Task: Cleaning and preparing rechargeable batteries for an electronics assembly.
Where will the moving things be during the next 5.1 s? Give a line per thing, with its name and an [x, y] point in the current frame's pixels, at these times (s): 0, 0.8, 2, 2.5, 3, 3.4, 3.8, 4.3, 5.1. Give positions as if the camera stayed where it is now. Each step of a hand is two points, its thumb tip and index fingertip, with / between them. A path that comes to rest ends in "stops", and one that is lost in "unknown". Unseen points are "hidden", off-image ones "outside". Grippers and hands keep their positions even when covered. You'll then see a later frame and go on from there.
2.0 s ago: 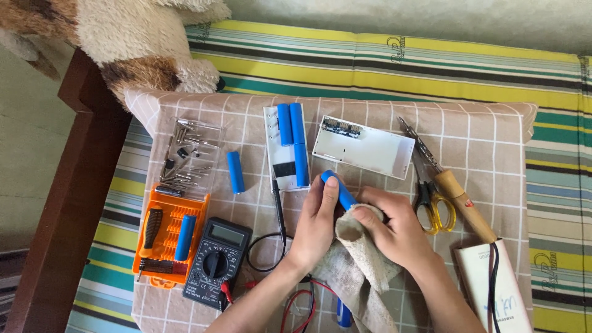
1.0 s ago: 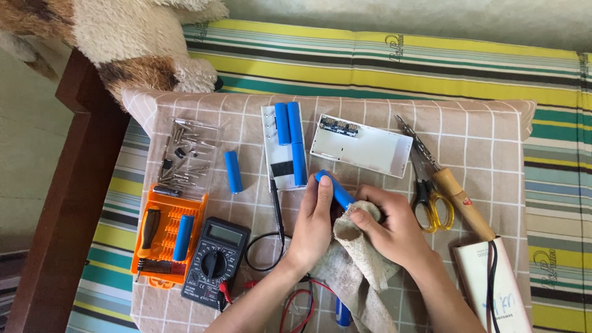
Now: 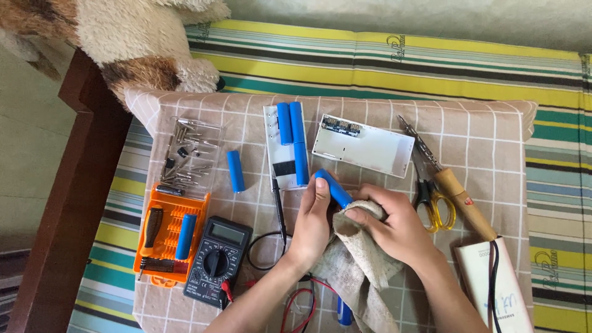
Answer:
left hand: [318, 180]/[338, 186] [326, 181]/[341, 188] [340, 180]/[339, 188] [339, 179]/[343, 193] [328, 174]/[347, 191] [330, 178]/[349, 183] [344, 183]/[343, 199] [345, 182]/[341, 206] [339, 184]/[343, 193]
right hand: [348, 209]/[352, 218] [346, 210]/[352, 212] [349, 216]/[355, 199] [345, 217]/[351, 210] [351, 209]/[350, 209] [350, 206]/[350, 206] [348, 216]/[349, 199] [341, 222]/[350, 188] [350, 208]/[347, 203]

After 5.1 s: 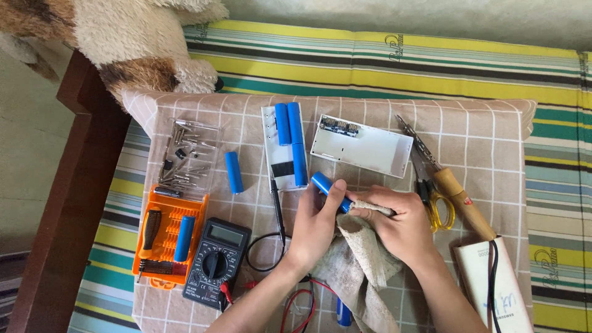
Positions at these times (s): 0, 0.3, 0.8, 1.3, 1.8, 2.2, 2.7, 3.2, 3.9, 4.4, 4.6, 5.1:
left hand: [337, 185]/[342, 194] [319, 179]/[343, 181] [339, 180]/[346, 194] [340, 186]/[356, 189] [337, 182]/[353, 198] [334, 182]/[352, 196] [347, 184]/[337, 208] [347, 181]/[338, 207] [352, 190]/[348, 204] [348, 183]/[343, 205] stops
right hand: [348, 209]/[345, 203] [349, 205]/[343, 199] [347, 216]/[351, 195] [347, 210]/[355, 210] [350, 208]/[351, 209] [349, 209]/[351, 211] [347, 211]/[354, 215] [348, 213]/[353, 212] [351, 207]/[355, 212] [352, 204]/[354, 211] [346, 220]/[352, 216] [344, 218]/[351, 218]

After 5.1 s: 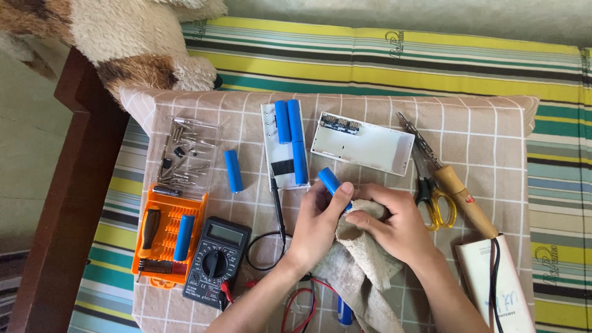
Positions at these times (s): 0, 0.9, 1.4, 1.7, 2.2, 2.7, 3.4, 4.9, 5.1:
blue cylindrical battery: [336, 190] [334, 188] [338, 186] [338, 183] [337, 183] [342, 178] [347, 183] [344, 181] [335, 179]
left hand: [350, 184]/[347, 205] [346, 179]/[347, 201] [343, 184]/[356, 199] [338, 178]/[353, 198] [333, 177]/[351, 208] [347, 189]/[357, 176] [351, 187]/[358, 183] [350, 184]/[362, 178] [338, 181]/[354, 173]
right hand: [345, 217]/[352, 216] [348, 212]/[350, 211] [352, 207]/[356, 207] [350, 209]/[352, 206] [354, 206]/[361, 200] [356, 198]/[360, 184] [343, 216]/[356, 193] [347, 215]/[351, 191] [349, 213]/[351, 190]

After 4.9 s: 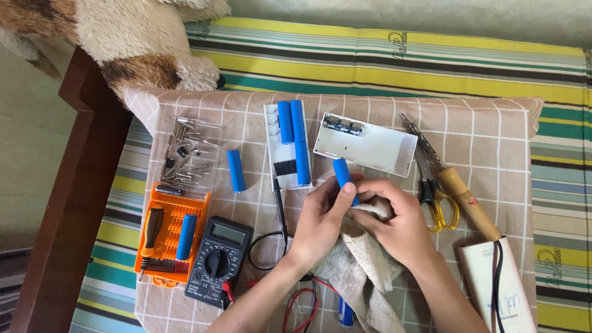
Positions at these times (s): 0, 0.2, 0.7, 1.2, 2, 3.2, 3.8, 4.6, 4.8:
blue cylindrical battery: [346, 181] [337, 180] [336, 182] [339, 181] [336, 181] [343, 179] [344, 177] [334, 180] [336, 182]
left hand: [352, 185]/[364, 178] [340, 182]/[356, 174] [342, 188]/[359, 173] [347, 188]/[358, 183] [338, 189]/[341, 180] [347, 178]/[369, 184] [342, 185]/[358, 188] [337, 182]/[354, 172] [342, 186]/[347, 175]
right hand: [349, 216]/[353, 191] [351, 213]/[353, 190] [353, 203]/[360, 184] [352, 204]/[357, 190] [352, 204]/[353, 191] [350, 206]/[350, 187] [353, 202]/[344, 185] [360, 202]/[365, 199] [371, 192]/[375, 191]

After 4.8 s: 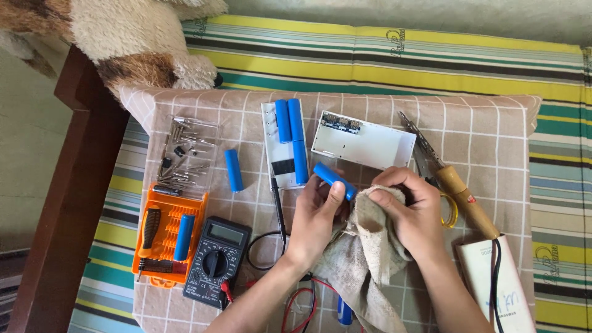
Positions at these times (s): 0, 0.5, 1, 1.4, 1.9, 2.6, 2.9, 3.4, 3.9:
blue cylindrical battery: [335, 181] [341, 179] [339, 181] [339, 181] [333, 181] [339, 181] [335, 184] [330, 209] [332, 212]
beige cleaning cloth: [366, 253] [363, 257] [363, 257] [363, 258] [363, 257] [361, 259] [366, 253] [367, 251] [375, 239]
left hand: [341, 185]/[346, 174] [347, 186]/[356, 177] [340, 181]/[357, 175] [334, 182]/[356, 171] [321, 182]/[343, 178] [335, 183]/[354, 186] [323, 179]/[346, 185] [320, 193]/[335, 209] [323, 198]/[339, 201]
right hand: [370, 191]/[373, 190] [353, 207]/[359, 189] [352, 206]/[349, 186] [350, 207]/[348, 185] [351, 206]/[351, 194] [348, 211]/[358, 201] [367, 195]/[372, 193] [382, 189]/[373, 194] [427, 193]/[418, 190]

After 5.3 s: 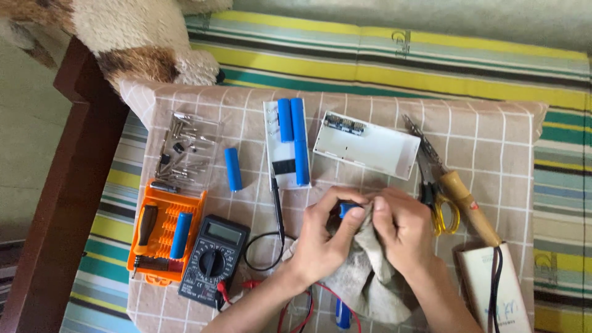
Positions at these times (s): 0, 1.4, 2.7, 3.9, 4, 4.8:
blue cylindrical battery: [350, 211] [351, 205] [355, 204] [338, 191] [336, 188] [330, 191]
left hand: [360, 213]/[363, 201] [365, 213]/[360, 204] [338, 188]/[344, 212] [337, 183]/[350, 189] [332, 181]/[347, 184] [308, 176]/[330, 175]
right hand: [375, 200]/[372, 212] [347, 215]/[354, 216] [372, 201]/[366, 193] [348, 226]/[349, 204] [352, 223]/[350, 205] [371, 197]/[367, 192]

